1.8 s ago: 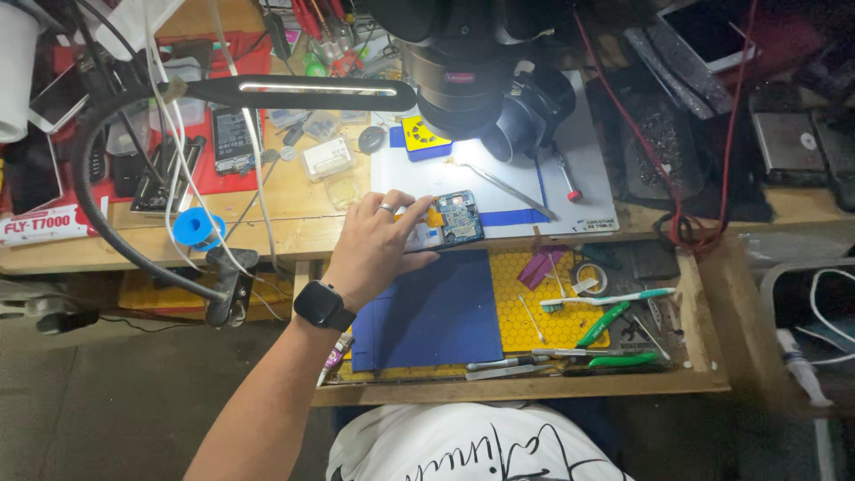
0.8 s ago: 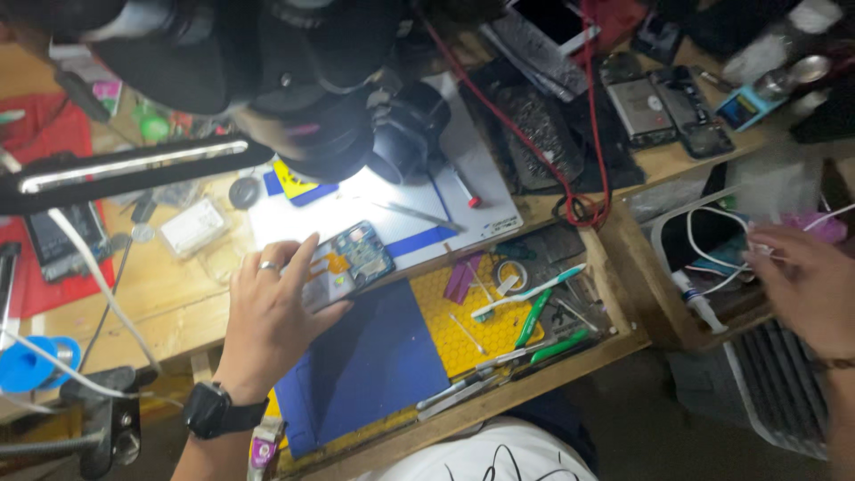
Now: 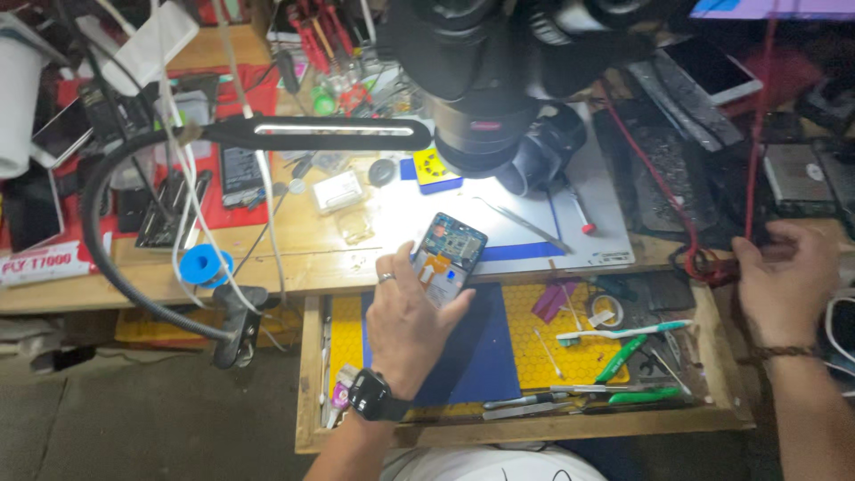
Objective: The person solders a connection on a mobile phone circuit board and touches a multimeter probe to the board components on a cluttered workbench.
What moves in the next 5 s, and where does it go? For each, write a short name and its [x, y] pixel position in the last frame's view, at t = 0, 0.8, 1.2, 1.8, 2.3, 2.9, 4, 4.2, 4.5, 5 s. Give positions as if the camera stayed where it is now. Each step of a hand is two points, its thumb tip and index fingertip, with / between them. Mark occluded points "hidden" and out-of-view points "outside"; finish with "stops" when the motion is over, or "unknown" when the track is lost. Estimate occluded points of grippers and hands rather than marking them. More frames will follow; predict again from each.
opened smartphone with exposed circuit board: [442, 263] [456, 295] [459, 296] [458, 292] [464, 302] [460, 293] stops
multimeter probe with red tip and red lead: hidden hidden hidden hidden [680, 391] [463, 342] [497, 340] [519, 363] [658, 429] [533, 310]
gray multimeter probe with black lead: hidden hidden hidden hidden [700, 408] [471, 357] [379, 332] [357, 326] [353, 321] [364, 301]
left hand: [469, 293]/[411, 247] [451, 308]/[418, 282] [448, 302]/[428, 281] [449, 296]/[446, 282] [446, 318]/[423, 291] [472, 385]/[471, 356] [412, 306]/[401, 290] [397, 303]/[390, 287] [394, 303]/[392, 293] [400, 298]/[403, 287]
right hand: [743, 245]/[768, 240] [756, 341]/[756, 341] [738, 408]/[741, 403] [699, 453]/[699, 449] [789, 450]/[774, 425] [498, 437]/[501, 415] [478, 352]/[488, 348] [517, 383]/[530, 374] [644, 430]/[630, 421] [500, 322]/[494, 307]

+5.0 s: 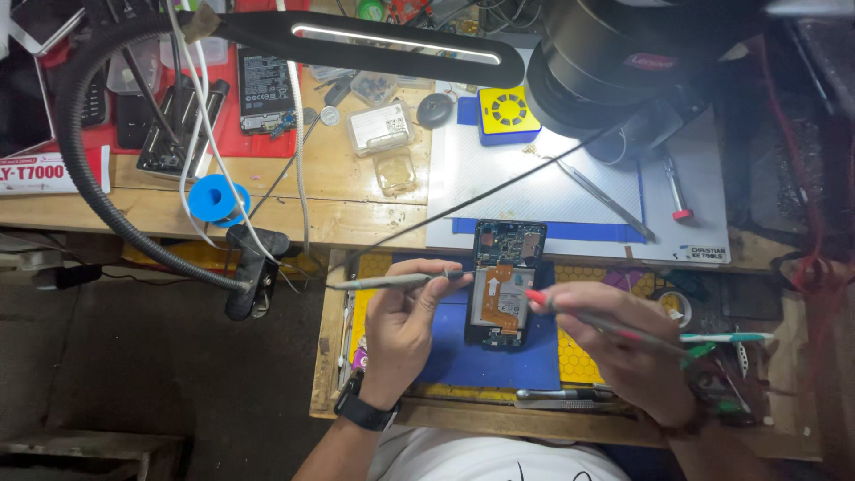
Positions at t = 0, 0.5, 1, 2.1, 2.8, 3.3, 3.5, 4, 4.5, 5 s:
multimeter probe with red tip and red lead: [604, 322] [541, 325] stops
gray multimeter probe with black lead: [397, 281] [400, 273] [400, 274] [411, 292] stops
right hand: [557, 328]/[554, 311] [510, 309]/[511, 291] [507, 312]/[506, 291] [506, 301]/[508, 283] [504, 300]/[508, 282] [504, 299]/[507, 281] [505, 300]/[508, 282] [505, 300]/[507, 284] [504, 299]/[506, 282] [511, 303]/[512, 284]

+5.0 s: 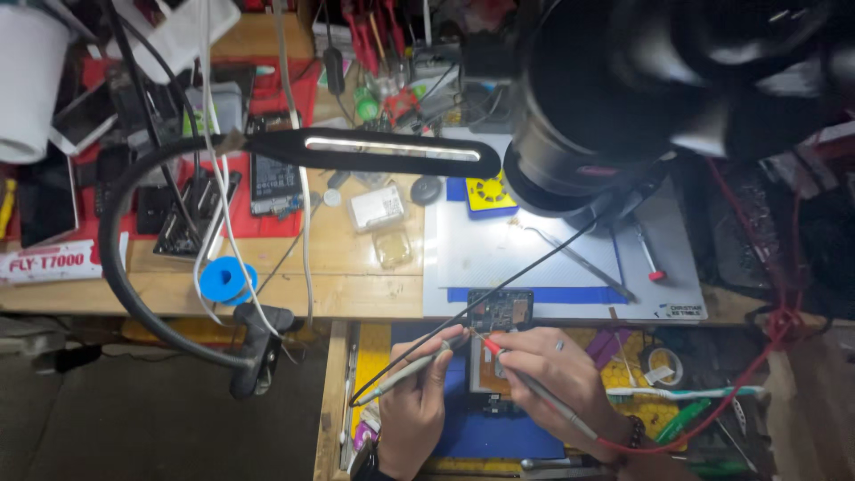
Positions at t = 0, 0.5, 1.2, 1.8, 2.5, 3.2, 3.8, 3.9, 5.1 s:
multimeter probe with red tip and red lead: [537, 387] [541, 389] [533, 381] [577, 448] outside [504, 409] [538, 432] [492, 416] [389, 331]
gray multimeter probe with black lead: [407, 370] [417, 364] [410, 364] [512, 421] [500, 429] [519, 419] [575, 439] [571, 458] [542, 366]
left hand: [444, 354]/[440, 337] [443, 357]/[439, 340] [444, 350]/[440, 335] [499, 415]/[509, 375] [502, 421]/[517, 396] [517, 452]/[505, 379] [520, 450]/[526, 414] [488, 428]/[485, 403] [423, 331]/[402, 321]
right hand: [505, 371]/[504, 353] [511, 373]/[510, 358] [500, 363]/[499, 348] [526, 444]/[537, 413] outside [514, 457]/[505, 402] [532, 452]/[513, 443] [549, 468]/[519, 428] [505, 355]/[509, 338]

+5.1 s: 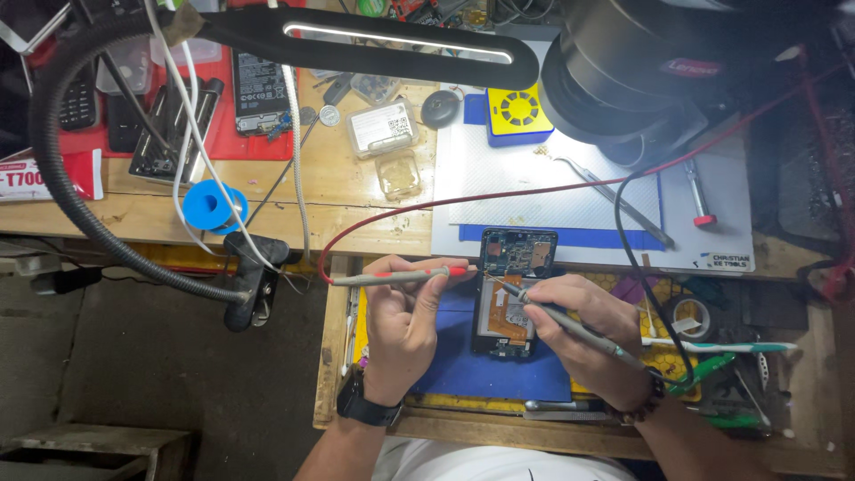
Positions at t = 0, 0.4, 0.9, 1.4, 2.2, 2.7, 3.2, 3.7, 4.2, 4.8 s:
multimeter probe with red tip and red lead: [401, 277] [407, 283] [407, 284] [412, 285] [420, 295] [421, 298] [424, 296] [425, 295] [430, 309] [431, 304]
gray multimeter probe with black lead: [570, 325] [573, 325] [572, 327] [571, 325] [575, 324] [576, 324] [577, 321] [585, 322] [578, 330] [581, 285]
left hand: [438, 278]/[416, 267] [442, 281]/[420, 275] [443, 282]/[422, 274] [446, 283]/[424, 276] [457, 286]/[450, 282] [462, 287]/[470, 272] [464, 289]/[471, 270] [462, 287]/[475, 271] [462, 297]/[442, 291] [464, 294]/[445, 285]
right hand: [529, 310]/[536, 292] [529, 309]/[535, 292] [527, 311]/[533, 294] [527, 308]/[535, 293] [529, 306]/[538, 291] [530, 305]/[540, 292] [533, 302]/[541, 287] [535, 300]/[545, 286] [529, 304]/[538, 291] [528, 283]/[524, 267]

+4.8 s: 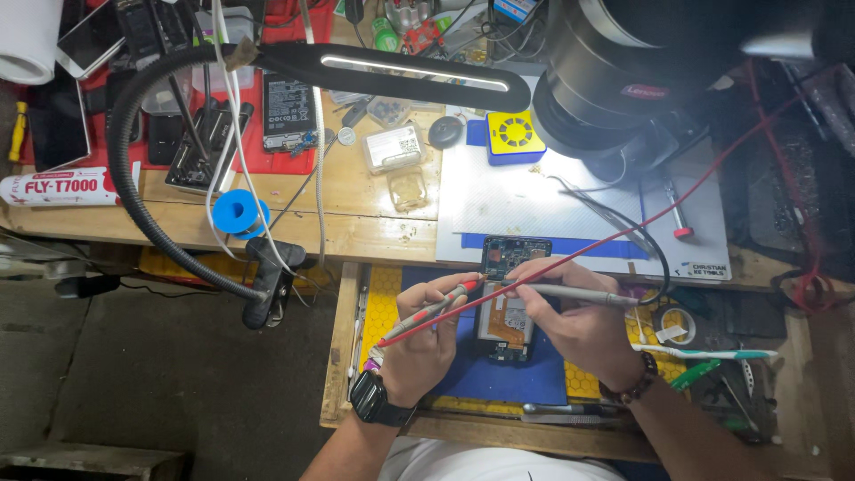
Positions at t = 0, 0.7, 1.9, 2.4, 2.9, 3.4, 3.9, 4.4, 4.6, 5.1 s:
multimeter probe with red tip and red lead: [432, 310] [429, 313] [434, 309] [430, 311] [430, 312] [424, 301] [417, 288] [413, 286] [412, 284] [413, 278]
gray multimeter probe with black lead: [570, 293] [567, 296] [568, 294] [571, 293] [570, 295] [570, 298] [567, 300] [565, 305] stops
left hand: [462, 301]/[444, 291] [461, 304]/[441, 294] [463, 302]/[448, 291] [464, 301]/[446, 292] [463, 301]/[445, 293] [456, 298]/[454, 283] [448, 287]/[429, 283] [445, 284]/[428, 282] stops

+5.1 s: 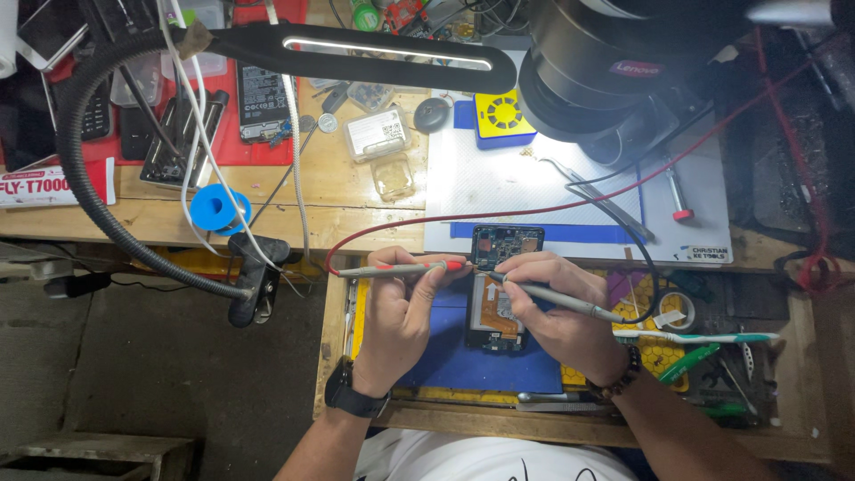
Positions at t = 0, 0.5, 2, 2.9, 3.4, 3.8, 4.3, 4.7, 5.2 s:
multimeter probe with red tip and red lead: [402, 270] [404, 269] [404, 264] [405, 264] [403, 266] [401, 271] [405, 281] [408, 290] [409, 292]
left hand: [438, 273]/[418, 267] [437, 269]/[420, 264] [439, 266]/[423, 262] [440, 267]/[427, 264] [436, 268]/[420, 261] [433, 271]/[418, 267] [439, 278]/[421, 276] [444, 282]/[449, 278] [444, 283]/[443, 282]

